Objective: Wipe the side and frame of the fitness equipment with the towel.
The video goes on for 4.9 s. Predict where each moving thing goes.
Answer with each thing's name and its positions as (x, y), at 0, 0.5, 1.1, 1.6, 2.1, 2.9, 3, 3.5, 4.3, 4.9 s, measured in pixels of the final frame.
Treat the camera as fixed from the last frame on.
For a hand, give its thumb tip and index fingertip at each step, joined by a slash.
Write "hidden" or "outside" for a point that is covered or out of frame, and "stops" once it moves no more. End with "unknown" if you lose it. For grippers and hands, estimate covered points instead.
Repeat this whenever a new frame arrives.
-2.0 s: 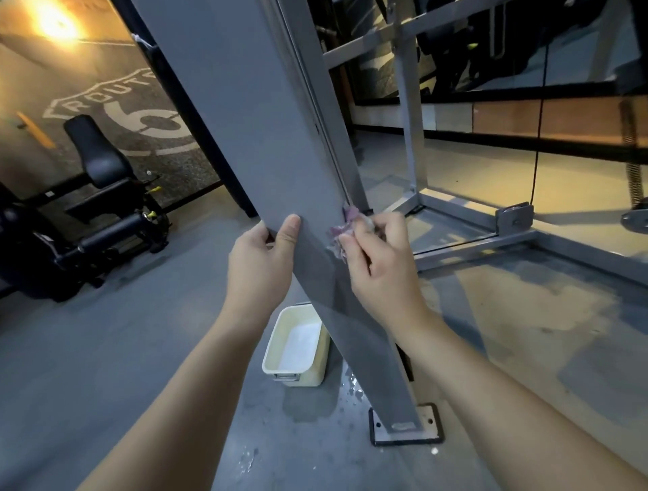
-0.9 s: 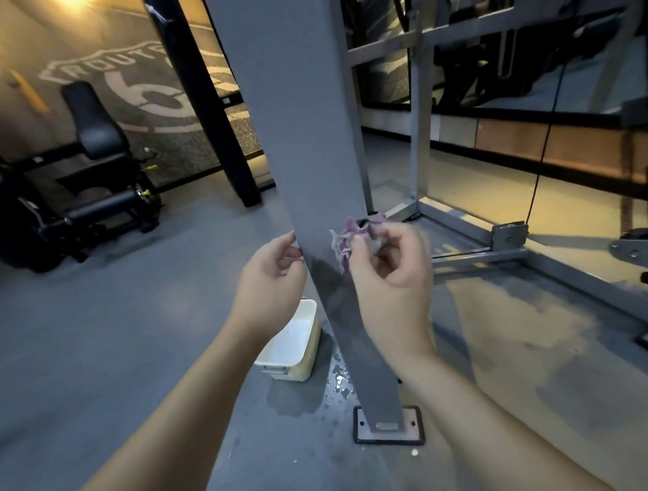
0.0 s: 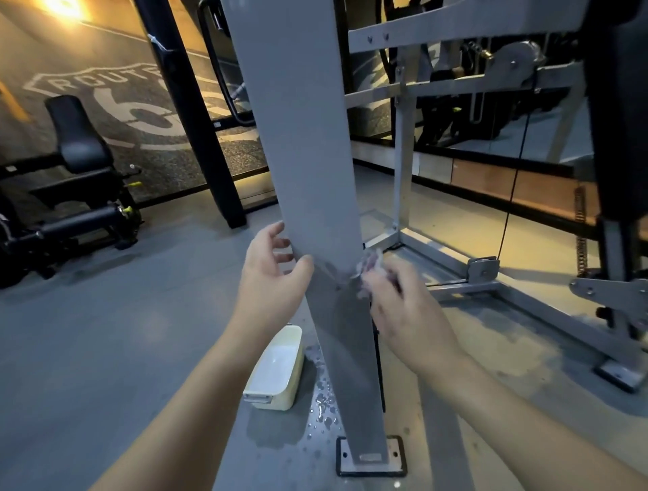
small purple towel: (369, 269) (362, 267) (361, 258) (367, 232) (362, 229) (379, 168) (375, 169) (361, 136) (361, 101) (340, 17)
left hand: (305, 251)/(286, 220) (340, 216)/(297, 208) (324, 214)/(314, 179) (313, 89)/(279, 79) (304, 104)/(275, 98) outside outside outside outside outside
right hand: (369, 289)/(368, 275) (374, 267)/(369, 251) (370, 260)/(361, 245) (361, 214)/(369, 226) (371, 226)/(360, 226) (371, 166)/(378, 170) (368, 169)/(371, 166) (368, 148)/(354, 121) (367, 119)/(354, 86) outside/(326, 26)

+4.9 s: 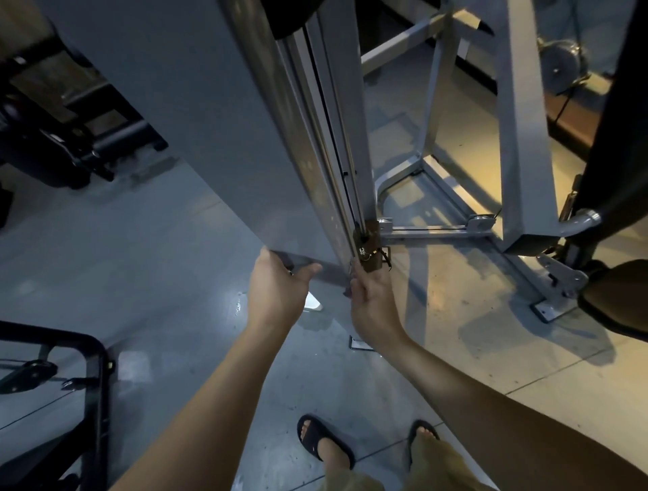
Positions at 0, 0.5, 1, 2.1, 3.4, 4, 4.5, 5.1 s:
small purple towel: (350, 280) (355, 289) (352, 283) (338, 255) (342, 248) (354, 282) (355, 291) (339, 298)
left hand: (316, 262)/(296, 248) (316, 262)/(298, 254) (315, 260)/(297, 253) (315, 266)/(307, 265) (278, 206)/(233, 163) (278, 202)/(235, 173) (280, 206)/(234, 179) (278, 225)/(251, 218)
right hand: (356, 277)/(343, 269) (360, 289)/(348, 281) (357, 284)/(342, 272) (346, 255)/(335, 230) (347, 252)/(336, 227) (363, 284)/(354, 291) (355, 296)/(359, 286) (339, 298)/(341, 289)

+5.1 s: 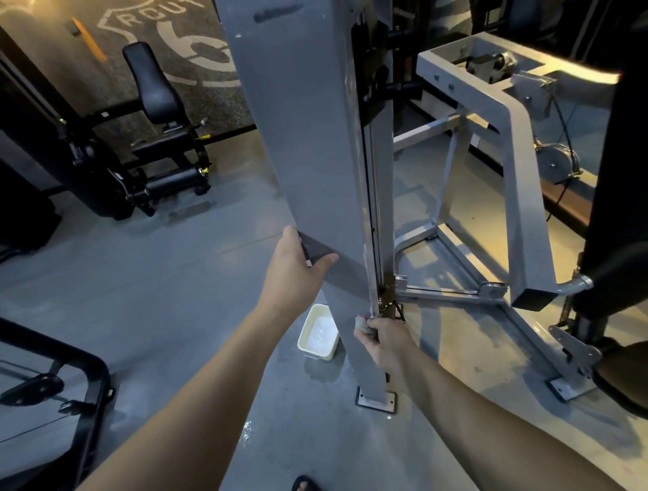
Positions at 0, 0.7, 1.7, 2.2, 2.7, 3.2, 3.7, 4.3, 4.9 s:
small purple towel: (364, 326) (352, 256) (378, 304) (396, 317) (404, 324) (400, 314) (405, 324) (434, 328) (419, 318)
left hand: (331, 253)/(312, 245) (301, 256)/(311, 246) (368, 312)/(368, 301) (379, 322)/(376, 321) (377, 314)/(384, 316) (335, 288)/(347, 289) (352, 268)/(358, 278) (402, 312)/(413, 320) (396, 281)/(410, 281)
right hand: (364, 327)/(368, 318) (355, 249)/(348, 243) (381, 289)/(376, 289) (407, 283)/(408, 298) (417, 320)/(426, 324) (462, 294)/(441, 313) (418, 287)/(419, 307) (450, 315)/(435, 290) (454, 287)/(442, 287)

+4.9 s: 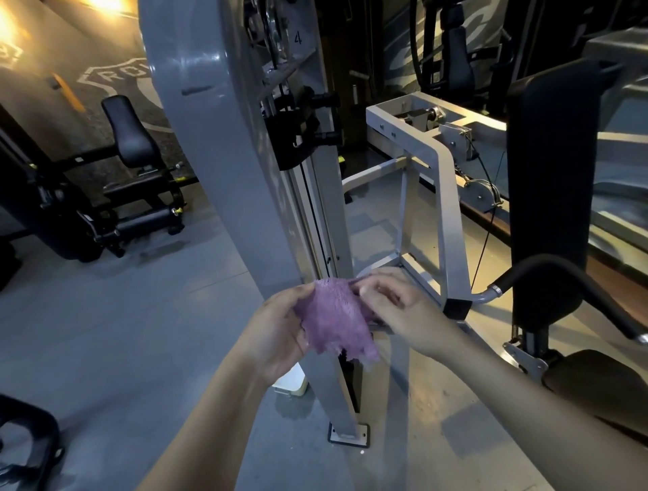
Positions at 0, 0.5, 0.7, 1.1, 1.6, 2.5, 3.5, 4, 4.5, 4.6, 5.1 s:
small purple towel: (335, 318) (357, 316) (342, 308) (337, 329) (326, 341) (317, 295) (307, 272) (294, 237) (288, 225) (298, 252) (291, 223)
left hand: (315, 287)/(332, 289) (276, 303)/(275, 298) (264, 273)/(247, 265) (261, 264)/(246, 247) (259, 261)/(247, 256) (260, 259)/(249, 256) (245, 220)/(231, 215) (242, 221)/(226, 217) (243, 224)/(227, 217) (243, 224)/(226, 218) (246, 202)/(224, 192)
right hand: (358, 288)/(353, 290) (359, 312)/(370, 320) (341, 313)/(349, 314) (339, 330)/(328, 327) (328, 342)/(316, 350) (322, 289)/(309, 284) (303, 253)/(312, 264) (301, 231)/(291, 219) (297, 247)/(277, 213) (304, 273)/(280, 242) (295, 237)/(290, 226)

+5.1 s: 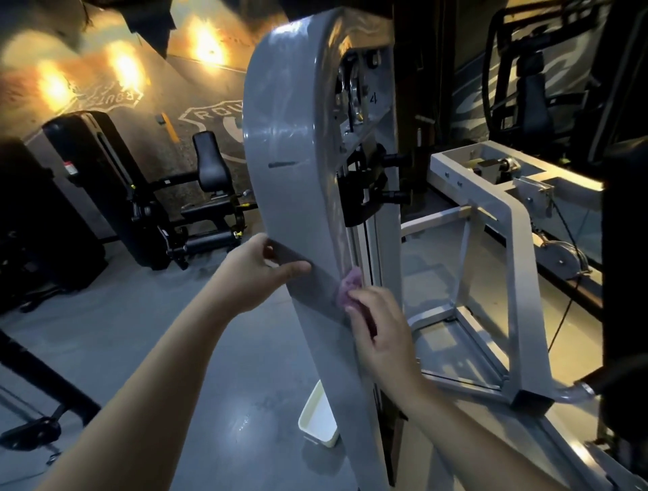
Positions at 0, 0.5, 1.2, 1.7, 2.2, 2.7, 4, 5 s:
small purple towel: (351, 289) (355, 290) (354, 287) (345, 256) (343, 212) (334, 172) (330, 161) (342, 226)
left hand: (310, 263)/(289, 249) (306, 256)/(287, 237) (308, 260)/(286, 243) (308, 254)/(281, 251) (308, 259)/(293, 246) (312, 221)/(287, 196) (297, 230)/(281, 209) (296, 231)/(279, 210)
right hand: (353, 304)/(350, 291) (357, 284)/(351, 289) (352, 280)/(348, 285) (351, 241)/(344, 246) (347, 198)/(343, 202) (341, 178)/(334, 174) (332, 167)/(330, 168) (335, 227)/(334, 225)

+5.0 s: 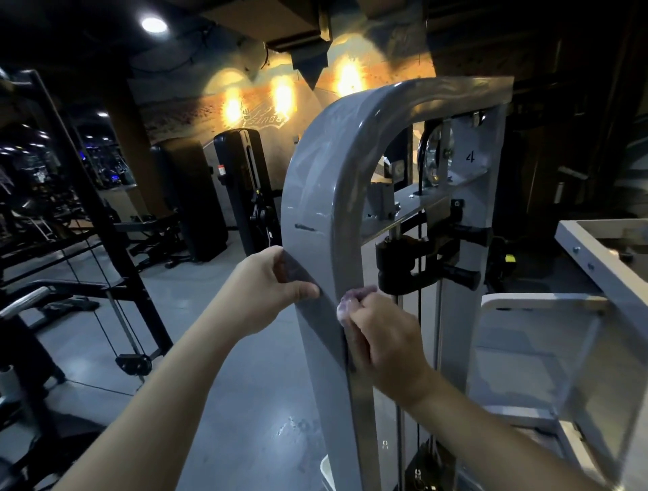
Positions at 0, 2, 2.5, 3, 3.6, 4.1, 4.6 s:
small purple towel: (351, 305) (350, 219) (374, 142) (391, 113) (358, 142) (397, 100) (393, 112)
left hand: (315, 291)/(306, 265) (285, 183)/(294, 173) (286, 184)/(292, 170) (283, 187)/(291, 170) (281, 186)/(291, 168) (284, 184)/(290, 170) (272, 155)/(294, 178)
right hand: (343, 304)/(343, 301) (352, 205)/(350, 208) (381, 122)/(387, 140) (399, 91)/(401, 113) (358, 132)/(365, 149) (402, 74)/(407, 93) (397, 101)/(401, 109)

